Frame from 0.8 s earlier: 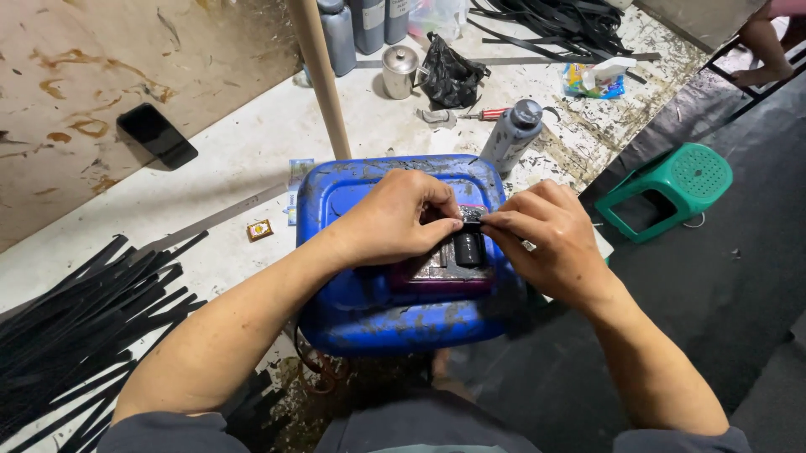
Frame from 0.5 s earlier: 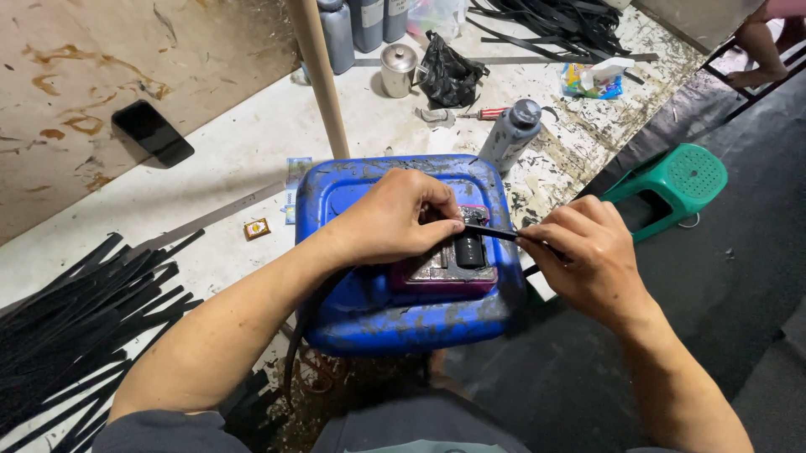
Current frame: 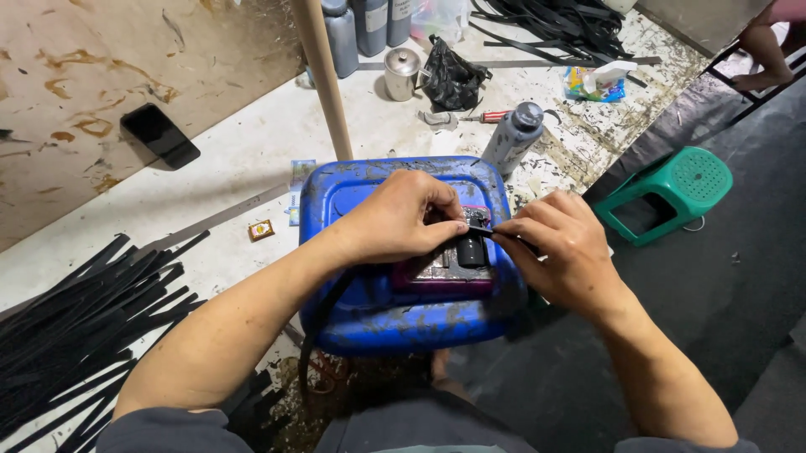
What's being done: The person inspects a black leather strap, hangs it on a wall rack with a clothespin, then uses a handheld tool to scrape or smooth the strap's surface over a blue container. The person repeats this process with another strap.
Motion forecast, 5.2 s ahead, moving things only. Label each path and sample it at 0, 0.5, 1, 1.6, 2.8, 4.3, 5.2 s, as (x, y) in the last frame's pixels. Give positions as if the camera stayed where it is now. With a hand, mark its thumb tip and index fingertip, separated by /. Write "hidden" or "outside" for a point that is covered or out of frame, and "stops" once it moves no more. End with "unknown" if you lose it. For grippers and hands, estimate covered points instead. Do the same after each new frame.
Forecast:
right hand: (497, 231)/(503, 232) (490, 229)/(495, 228) (511, 237)/(518, 234) (520, 240)/(527, 238) (511, 231)/(516, 232) (522, 241)/(530, 240) (491, 229)/(494, 232)

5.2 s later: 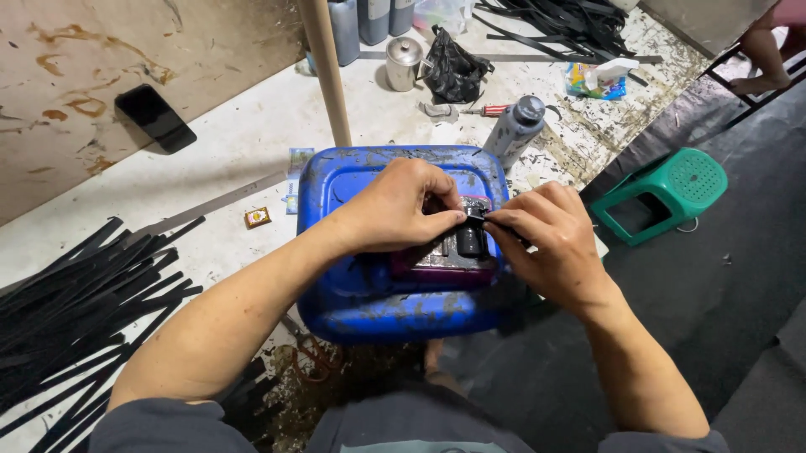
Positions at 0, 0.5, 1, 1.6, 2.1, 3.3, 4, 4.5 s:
black leather strap: (479, 219) (489, 219) (496, 224) (495, 225) (508, 226) (556, 234) (569, 226) (568, 226)
left hand: (459, 218)/(460, 219) (457, 217)/(457, 221) (455, 217)/(457, 220) (464, 216)/(458, 221) (467, 208)/(471, 213) (503, 213)/(517, 226) (524, 219)/(530, 222) (522, 218)/(531, 222)
right hand: (488, 218)/(492, 221) (507, 222)/(512, 221) (520, 229)/(526, 228) (510, 224)/(512, 224) (528, 228)/(531, 227) (580, 240)/(587, 244) (594, 231)/(600, 244) (589, 234)/(596, 245)

